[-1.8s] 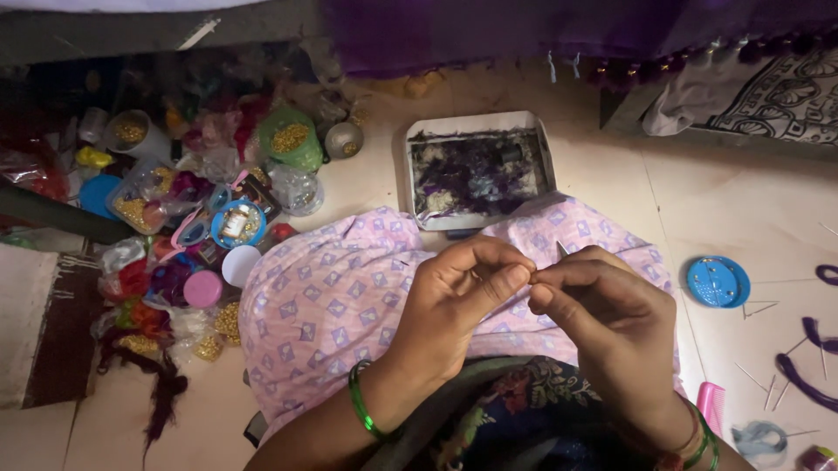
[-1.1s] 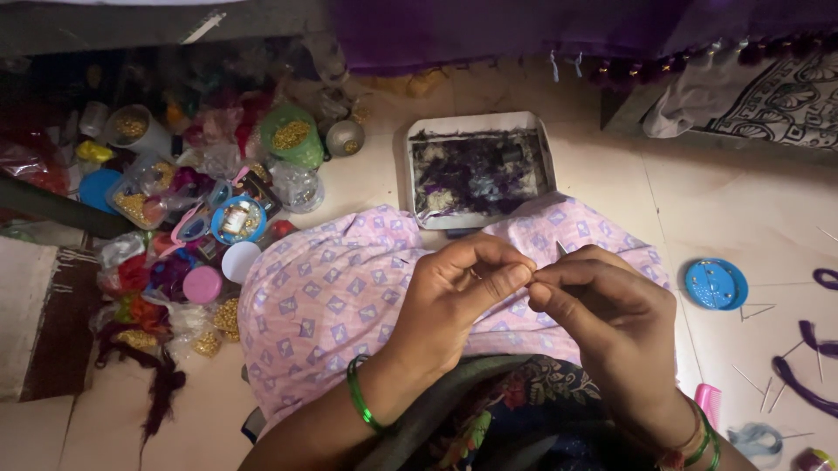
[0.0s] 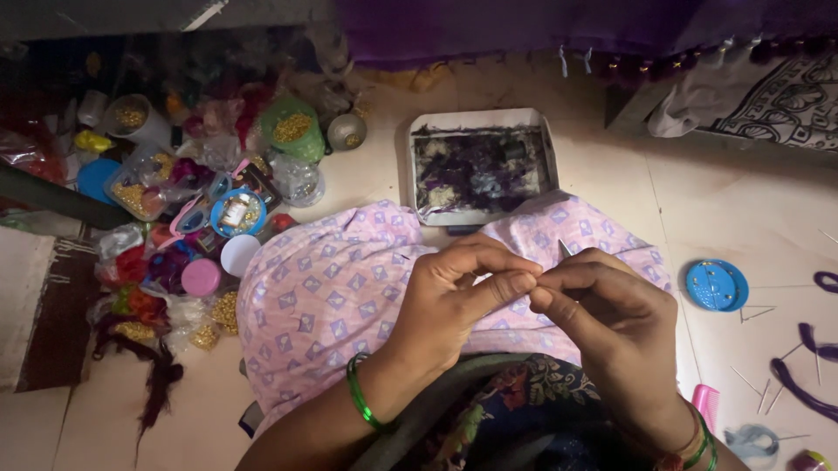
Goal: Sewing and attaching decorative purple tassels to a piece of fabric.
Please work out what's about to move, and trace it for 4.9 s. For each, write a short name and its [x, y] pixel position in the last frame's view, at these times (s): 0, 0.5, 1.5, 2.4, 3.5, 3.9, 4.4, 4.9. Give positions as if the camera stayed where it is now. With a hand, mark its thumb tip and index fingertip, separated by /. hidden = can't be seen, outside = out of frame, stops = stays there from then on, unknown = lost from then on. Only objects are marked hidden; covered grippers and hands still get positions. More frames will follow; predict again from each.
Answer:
light blue thread with needle: [538, 279] [537, 286] [537, 287] [549, 284] [512, 262] [519, 276] [525, 279] [536, 270]
left hand: [525, 284]/[529, 275] [526, 291]/[529, 282] [529, 300]/[531, 291] [527, 298]/[526, 292] [485, 255]/[495, 260] [511, 266]/[513, 275] [512, 278]/[516, 285] [506, 286]/[508, 292]
right hand: [540, 300]/[537, 289] [545, 297]/[547, 281] [549, 290]/[549, 279] [640, 233]/[633, 226] [572, 253]/[593, 216] [513, 314]/[494, 300] [536, 288]/[534, 282] [582, 241]/[575, 226]

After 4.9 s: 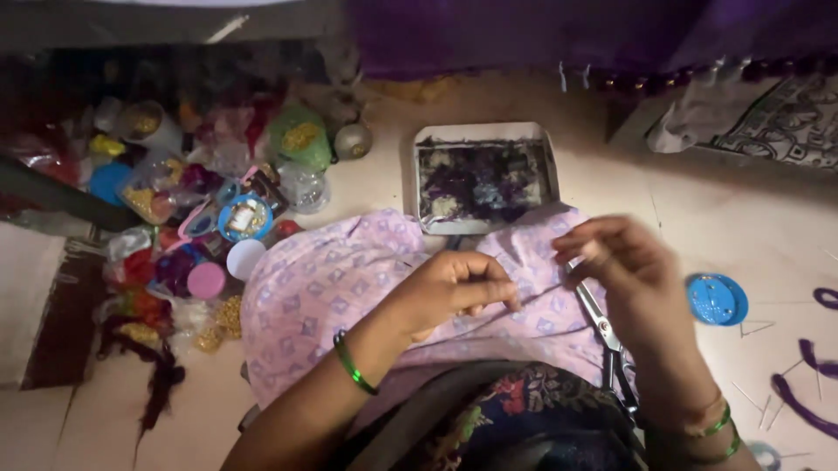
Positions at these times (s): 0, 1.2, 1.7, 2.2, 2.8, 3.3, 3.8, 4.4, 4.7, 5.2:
light blue thread with needle: [540, 280] [560, 275] [590, 255] [594, 260] [573, 267] [570, 267] [576, 251] [471, 254] [453, 272] [467, 287]
left hand: [510, 295]/[512, 301] [513, 295]/[515, 297] [491, 274]/[493, 282] [486, 266]/[482, 276] [481, 261]/[475, 262] [471, 261]/[462, 257] [523, 261]/[523, 244] [415, 236]/[416, 235] [359, 262]/[354, 261] [441, 279]/[442, 251]
right hand: [584, 252]/[578, 237] [647, 225]/[643, 229] [722, 220]/[719, 223] [728, 241]/[725, 243] [701, 270]/[699, 271] [706, 269]/[700, 271] [629, 258]/[629, 258] [522, 279]/[516, 279] [533, 274]/[526, 273] [493, 290]/[492, 289]

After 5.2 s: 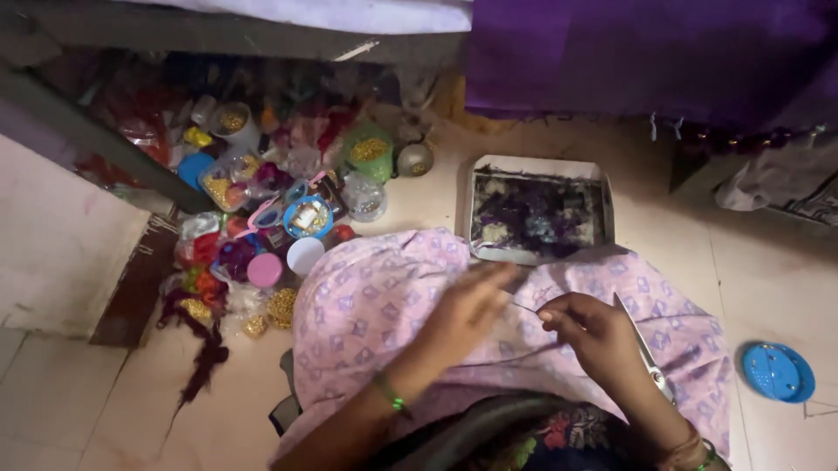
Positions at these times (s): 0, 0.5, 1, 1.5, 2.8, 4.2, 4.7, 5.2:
black-handled steel scissors: [655, 374] [655, 374] [655, 374] [659, 388] [578, 354] [587, 378] stops
light blue thread with needle: [524, 307] [555, 320] [529, 294] [517, 268] [531, 268] hidden hidden hidden
small blue thread spool: [503, 269] [503, 269] hidden hidden hidden [486, 266] [480, 268] [503, 253]
left hand: [501, 296]/[505, 269] [537, 320]/[543, 313] [521, 295]/[516, 293] [505, 264]/[502, 267] [510, 260]/[516, 263] [454, 320]/[458, 308] [467, 316]/[471, 302] [490, 295]/[476, 243]
right hand: [549, 315]/[547, 314] [571, 331]/[570, 321] [622, 364]/[631, 340] [660, 435]/[664, 420] [614, 432]/[594, 420] [499, 277]/[497, 275] [487, 281]/[472, 268] [498, 268]/[492, 243]

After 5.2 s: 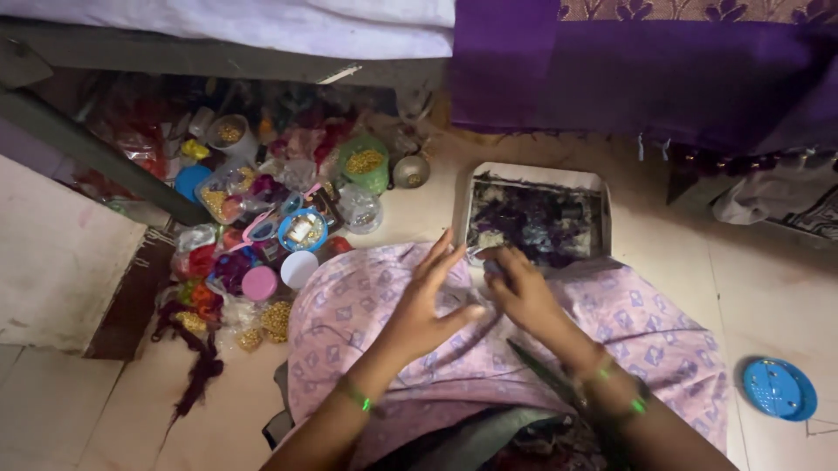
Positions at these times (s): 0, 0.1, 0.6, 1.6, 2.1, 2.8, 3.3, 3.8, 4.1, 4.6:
light blue thread with needle: hidden hidden hidden hidden [366, 328] [436, 358] [516, 345] [507, 297] [560, 272] [548, 235]
small blue thread spool: [492, 267] [497, 286] [560, 308] hidden hidden hidden hidden hidden hidden hidden
purple saree with gold pattern: [642, 72] [642, 72] [642, 72] [642, 72] [642, 72] [642, 72] [642, 72] [642, 72] [642, 72] [691, 91]
left hand: [479, 309]/[466, 256] [510, 324]/[501, 256] [521, 298]/[532, 311] [397, 239]/[395, 227] [288, 280]/[282, 266] [438, 367]/[434, 359] [509, 348]/[507, 341] [407, 259]/[407, 268] [468, 254]/[452, 219] [494, 185]/[497, 182]
right hand: [490, 280]/[484, 255] [493, 298]/[484, 271] [553, 314]/[547, 297] unknown

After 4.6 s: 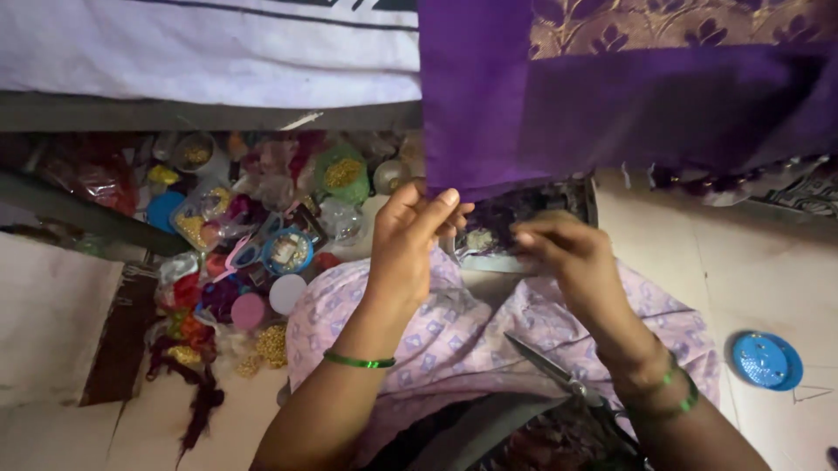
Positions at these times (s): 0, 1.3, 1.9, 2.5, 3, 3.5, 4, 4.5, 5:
light blue thread with needle: [511, 235] [487, 222] [481, 249] [489, 288] [483, 277] [478, 236] [466, 233] [481, 217] [485, 219]
purple saree with gold pattern: [615, 89] [616, 85] [594, 88] [602, 98] [602, 102] [615, 96] [616, 94] [622, 94] [623, 90]
left hand: [450, 193]/[453, 190] [474, 214]/[469, 195] [458, 234]/[464, 227] [469, 226]/[477, 228] [467, 226]/[474, 226] [466, 232]/[472, 231] [458, 231]/[459, 214] [469, 225]/[473, 216] [475, 229]/[479, 221]
right hand: [524, 237]/[517, 228] [502, 221]/[508, 204] [498, 289]/[495, 285] [500, 357]/[497, 354] [506, 345]/[495, 338] [500, 224]/[502, 218] [476, 227]/[468, 206] [496, 223]/[497, 202] [495, 223]/[498, 210]

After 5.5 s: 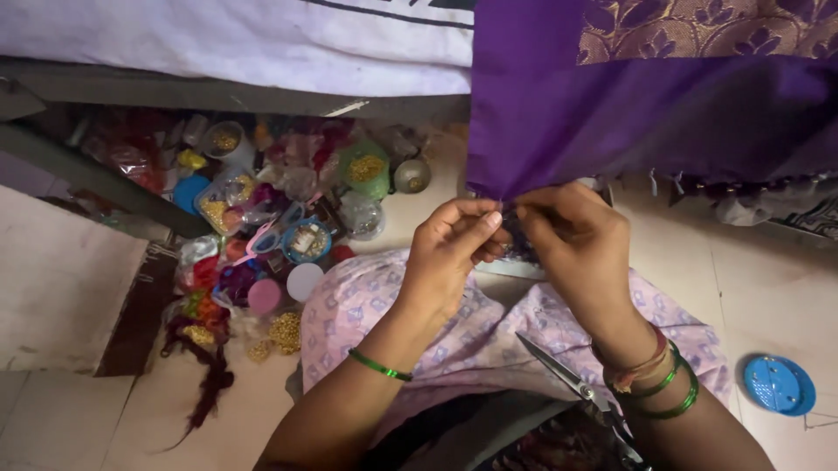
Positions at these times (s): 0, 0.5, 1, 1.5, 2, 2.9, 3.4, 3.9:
light blue thread with needle: [507, 213] [494, 233] [503, 216] [502, 220] [513, 215] [570, 302] [508, 256] [494, 221]
left hand: [492, 218]/[497, 210] [492, 220]/[495, 210] [487, 212]/[494, 206] [484, 214]/[490, 206] [483, 210]/[487, 209] [480, 203]/[474, 198] [475, 190]/[478, 191] [485, 216]/[493, 216]
right hand: [527, 212]/[524, 200] [518, 226]/[507, 200] [530, 225]/[524, 208] [518, 223]/[527, 196] [546, 237]/[545, 225] [666, 463]/[674, 452] [569, 417]/[562, 405] [509, 217]/[501, 211]

